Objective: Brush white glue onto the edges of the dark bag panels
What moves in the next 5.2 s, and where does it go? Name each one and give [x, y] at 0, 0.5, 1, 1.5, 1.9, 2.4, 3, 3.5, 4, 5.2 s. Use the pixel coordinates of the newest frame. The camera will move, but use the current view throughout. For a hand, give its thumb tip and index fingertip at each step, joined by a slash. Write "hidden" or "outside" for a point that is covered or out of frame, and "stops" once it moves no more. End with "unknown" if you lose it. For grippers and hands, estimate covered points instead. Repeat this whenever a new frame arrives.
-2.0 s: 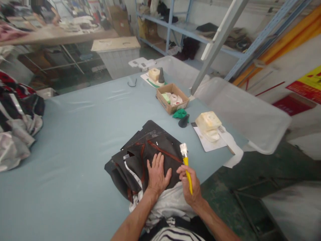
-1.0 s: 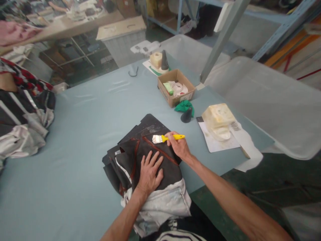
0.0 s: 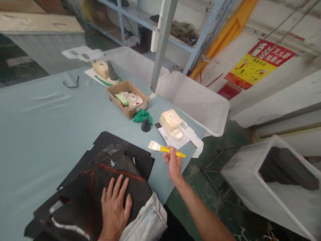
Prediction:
yellow-handled glue brush: [166, 149] [201, 142] [190, 134] [184, 133] [180, 132] [188, 136] [192, 139] [194, 145] [150, 164] [115, 166]
dark bag panel with brown trim and white lining: [108, 197] [110, 194] [112, 195] [111, 198] [110, 201] [112, 199] [112, 199] [113, 203] [112, 206] [97, 211]
left hand: [124, 195]/[126, 179] [124, 194]/[126, 179] [124, 195]/[126, 179] [124, 195]/[126, 179] [124, 195]/[126, 179] [124, 194]/[126, 179] [124, 194]/[126, 179] [124, 196]/[125, 180] [125, 198]/[125, 182] [67, 215]/[60, 203]
right hand: [170, 146]/[164, 148] [204, 137]/[198, 140] [192, 129]/[187, 133] [182, 131]/[180, 132] [178, 134]/[177, 133] [184, 137]/[184, 138] [191, 136]/[187, 138] [191, 145]/[189, 144] [148, 161]/[148, 160] [114, 166]/[116, 164]

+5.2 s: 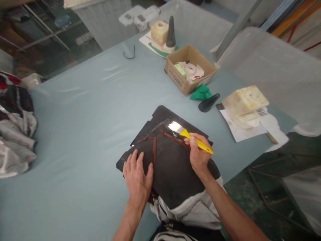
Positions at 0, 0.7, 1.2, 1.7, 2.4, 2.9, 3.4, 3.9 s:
yellow-handled glue brush: [190, 137] [200, 136] [200, 133] [185, 132] [168, 158] [152, 186] [125, 221] [146, 187]
dark bag panel with brown trim and white lining: [171, 169] [172, 174] [173, 177] [173, 179] [167, 179] [163, 182] [163, 181] [168, 179]
left hand: [149, 163]/[143, 153] [147, 171]/[146, 178] unknown
right hand: [191, 137]/[190, 135] [203, 134]/[200, 133] [200, 127]/[196, 130] [183, 128]/[182, 131] [163, 156]/[164, 158] [148, 181]/[148, 182] [123, 218]/[120, 222] [145, 185]/[144, 189]

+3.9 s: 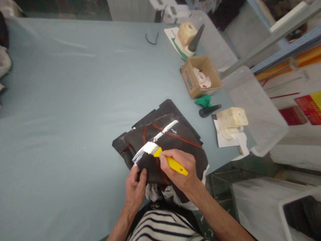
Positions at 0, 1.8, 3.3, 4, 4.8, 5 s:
yellow-handled glue brush: [165, 157] [198, 118] [164, 168] [159, 175] [178, 149] [183, 152]
right hand: [163, 155]/[161, 159] [196, 115]/[194, 119] [161, 163]/[159, 165] [151, 175]/[150, 178] [177, 147]/[174, 149] [179, 151]/[176, 153]

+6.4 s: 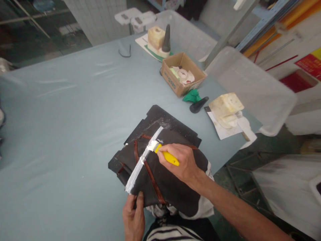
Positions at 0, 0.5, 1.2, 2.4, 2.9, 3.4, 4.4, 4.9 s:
yellow-handled glue brush: [163, 153] [176, 129] [170, 130] [135, 209] [164, 205] [205, 164] [260, 214] hidden
dark bag panel with brown trim and white lining: [167, 175] [167, 176] [169, 176] [166, 173] [166, 172] [172, 171] [195, 202] outside
left hand: [142, 192]/[143, 196] [141, 192]/[143, 192] [142, 193]/[143, 191] [141, 197]/[145, 198] [140, 193]/[141, 190] [137, 196]/[134, 190] outside/[222, 200] [199, 179]/[186, 155]
right hand: [159, 153]/[159, 158] [173, 128]/[171, 131] [166, 128]/[166, 132] [132, 205]/[131, 213] [162, 205]/[157, 206] [199, 175]/[193, 173] [224, 211]/[238, 202] unknown

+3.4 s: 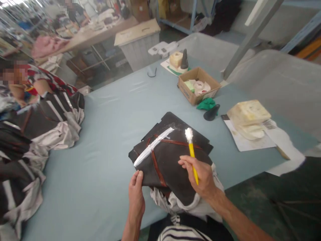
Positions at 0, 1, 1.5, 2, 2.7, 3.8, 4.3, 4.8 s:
yellow-handled glue brush: [192, 154] [227, 197] hidden outside [272, 185] [190, 149] [207, 137] [194, 137]
dark bag panel with brown trim and white lining: [173, 164] [175, 176] outside [222, 229] [172, 180] hidden hidden [166, 174]
left hand: [142, 170]/[142, 170] [187, 202]/[194, 177] [180, 160]/[181, 148] [156, 181]/[165, 163] [145, 173]/[144, 165] unknown
right hand: [186, 162]/[181, 159] [196, 188]/[214, 188] unknown

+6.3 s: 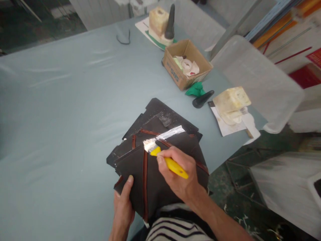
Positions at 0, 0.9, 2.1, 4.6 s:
yellow-handled glue brush: [165, 159] [161, 161] [139, 174] hidden
dark bag panel with brown trim and white lining: [163, 174] [163, 176] [161, 183] hidden
right hand: [161, 157]/[160, 162] [159, 159]/[159, 164] [135, 175]/[134, 180] unknown

